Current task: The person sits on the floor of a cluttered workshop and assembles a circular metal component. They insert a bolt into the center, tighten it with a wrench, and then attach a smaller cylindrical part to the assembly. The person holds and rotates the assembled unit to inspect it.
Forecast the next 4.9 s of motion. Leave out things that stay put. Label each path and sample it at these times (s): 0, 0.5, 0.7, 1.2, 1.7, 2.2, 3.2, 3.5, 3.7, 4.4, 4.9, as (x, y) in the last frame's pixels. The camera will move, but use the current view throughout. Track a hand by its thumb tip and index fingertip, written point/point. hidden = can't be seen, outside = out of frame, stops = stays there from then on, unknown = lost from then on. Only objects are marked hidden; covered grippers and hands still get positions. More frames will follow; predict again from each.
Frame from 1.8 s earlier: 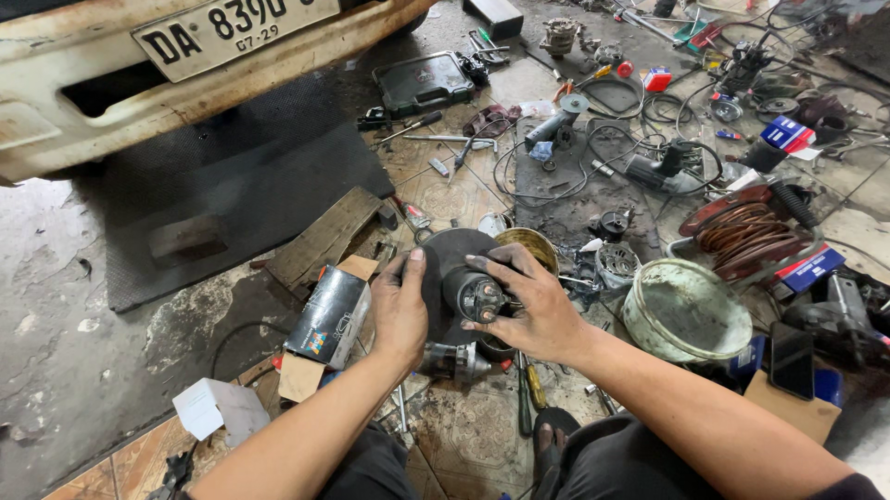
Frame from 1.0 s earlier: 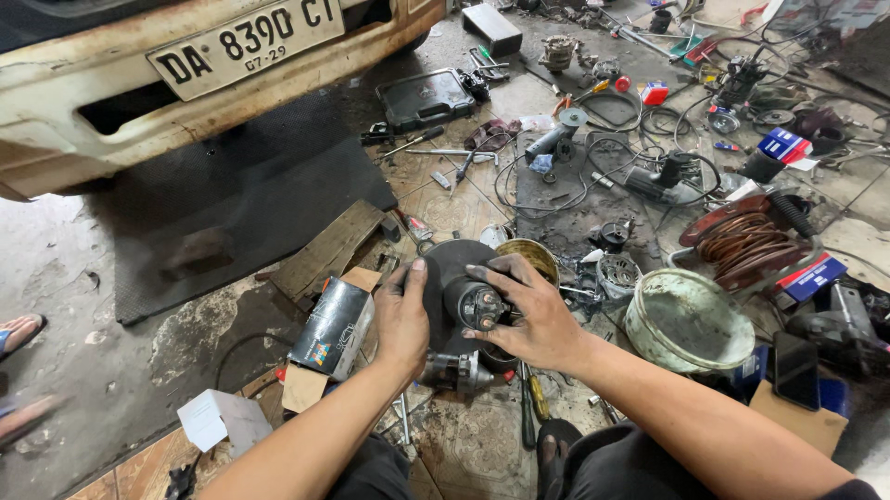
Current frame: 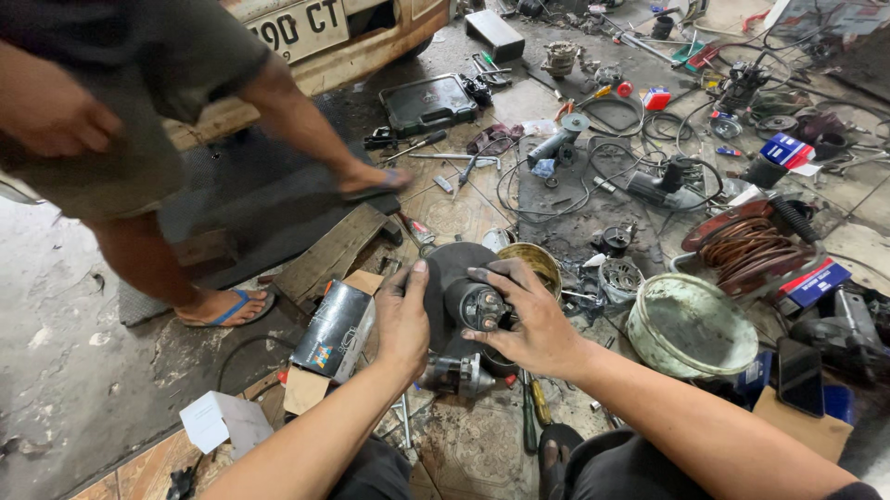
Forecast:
dark round disc with cylindrical solenoid assembly: (466, 296) (459, 291) (461, 292) (472, 294) (478, 284) (484, 286) (481, 293) (480, 272) (482, 263) (528, 253) outside
left hand: (420, 264)/(432, 268) (406, 257)/(432, 257) (409, 257)/(434, 255) (437, 260)/(448, 255) (440, 262)/(441, 246) (463, 275)/(449, 249) (461, 284)/(446, 254) (466, 265)/(452, 239) (468, 256)/(457, 237) (490, 248)/(482, 238) outside
right hand: (468, 342)/(474, 272) (459, 332)/(499, 226) (460, 338)/(498, 231) (475, 334)/(497, 237) (481, 306)/(487, 265) (488, 297)/(487, 267) (482, 312)/(489, 268) (483, 293)/(494, 256) (480, 280)/(495, 248) (521, 278)/(562, 235) outside

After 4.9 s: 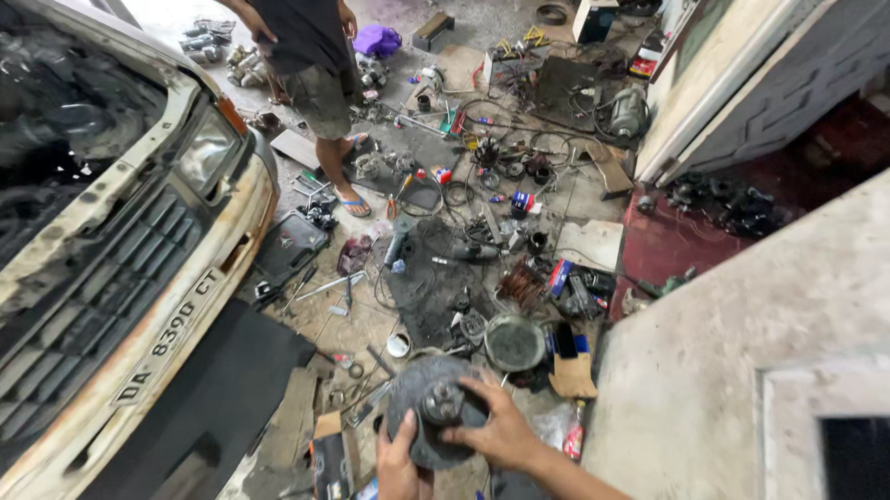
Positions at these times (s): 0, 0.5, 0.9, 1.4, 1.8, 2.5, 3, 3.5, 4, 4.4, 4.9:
dark round disc with cylindrical solenoid assembly: (435, 408) (420, 421) (440, 381) (531, 301) (605, 299) (579, 255) (526, 114) (570, 72) (751, 46) (871, 33) outside
left hand: (408, 416)/(409, 395) (384, 419)/(397, 396) (394, 382)/(414, 363) (494, 302)/(502, 290) (564, 289)/(585, 288) (554, 242)/(567, 247) (513, 112)/(520, 121) (557, 71)/(563, 81) (728, 47)/(730, 59) (843, 39)/(844, 51) outside
right hand: (445, 442)/(458, 379) (421, 471)/(437, 389) (426, 396)/(446, 349) (523, 308)/(548, 269) (593, 301)/(619, 268) (567, 255)/(592, 227) (516, 102)/(541, 83) (562, 57)/(587, 42) (748, 31)/(779, 15) (877, 4)/outside outside

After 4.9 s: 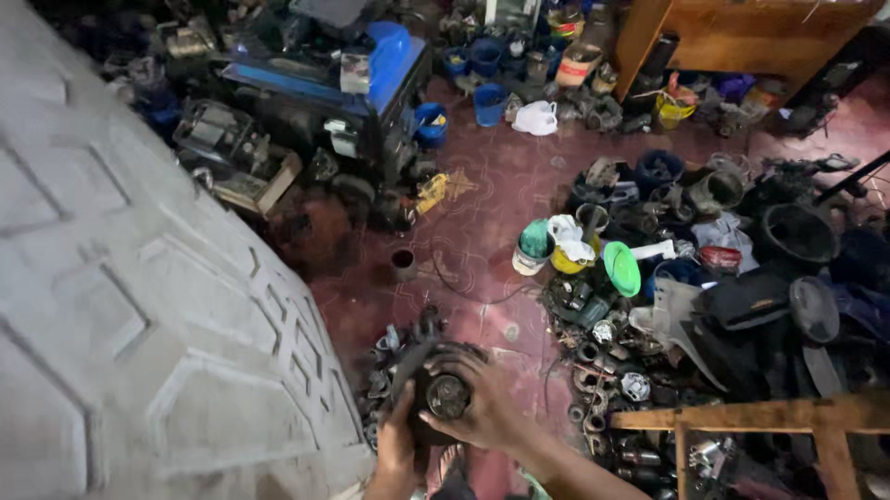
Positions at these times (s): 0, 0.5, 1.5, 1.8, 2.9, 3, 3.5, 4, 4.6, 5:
dark round disc with cylindrical solenoid assembly: (438, 393) (468, 258) (496, 61) (490, 12) outside outside (514, 5) (531, 32) (546, 90) (556, 134)
left hand: (409, 383)/(423, 369) (448, 254)/(452, 244) (475, 79)/(487, 78) (473, 28)/(486, 31) outside outside (513, 17)/(500, 26) (540, 45)/(521, 57) (556, 112)/(541, 120) (569, 157)/(549, 163)
right hand: (428, 413)/(437, 367) (457, 261)/(465, 227) (491, 47)/(495, 26) outside outside outside outside (540, 19)/(521, 22) (556, 68)/(544, 75) (567, 110)/(558, 121)

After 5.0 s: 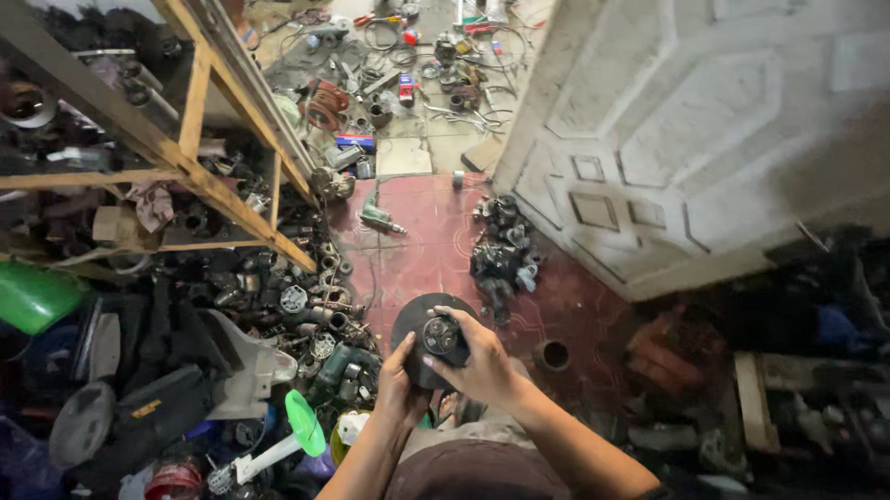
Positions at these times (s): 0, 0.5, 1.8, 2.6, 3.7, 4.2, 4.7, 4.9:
dark round disc with cylindrical solenoid assembly: (434, 340) (386, 216) (330, 81) (328, 18) (354, 4) outside outside (368, 9)
left hand: (409, 335)/(432, 327) (365, 232)/(380, 224) (307, 80)/(322, 76) (307, 19)/(317, 18) outside outside (350, 14)/(360, 15) (348, 2)/(359, 4)
right hand: (429, 358)/(438, 309) (388, 218)/(378, 176) outside outside outside outside outside outside

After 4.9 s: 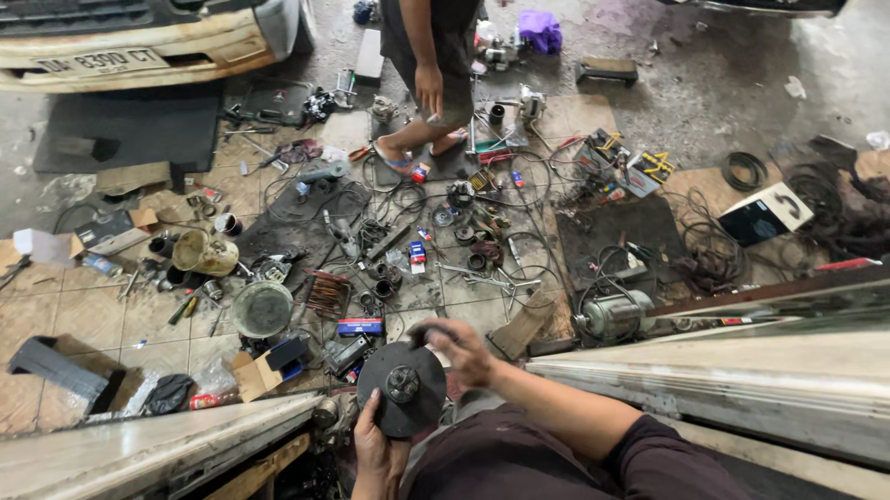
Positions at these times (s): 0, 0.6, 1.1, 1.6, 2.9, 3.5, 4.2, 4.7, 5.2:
dark round disc with cylindrical solenoid assembly: (402, 387) (404, 392) (397, 400) (403, 400) (406, 395) (393, 406) (402, 392) (423, 353) (432, 368)
left hand: (375, 390)/(387, 370) (377, 395)/(390, 377) (369, 405)/(381, 384) (375, 405)/(388, 387) (377, 400)/(387, 381) (365, 413)/(378, 392) (375, 396)/(381, 379) (419, 392)/(428, 354) (419, 406)/(434, 370)
right hand: (432, 338)/(414, 338) (501, 286)/(493, 283) (507, 276)/(505, 275) (508, 266)/(510, 251) (495, 268)/(491, 268) (491, 268)/(487, 270) (484, 272)/(474, 274) (425, 312)/(413, 331) (431, 325)/(413, 325)

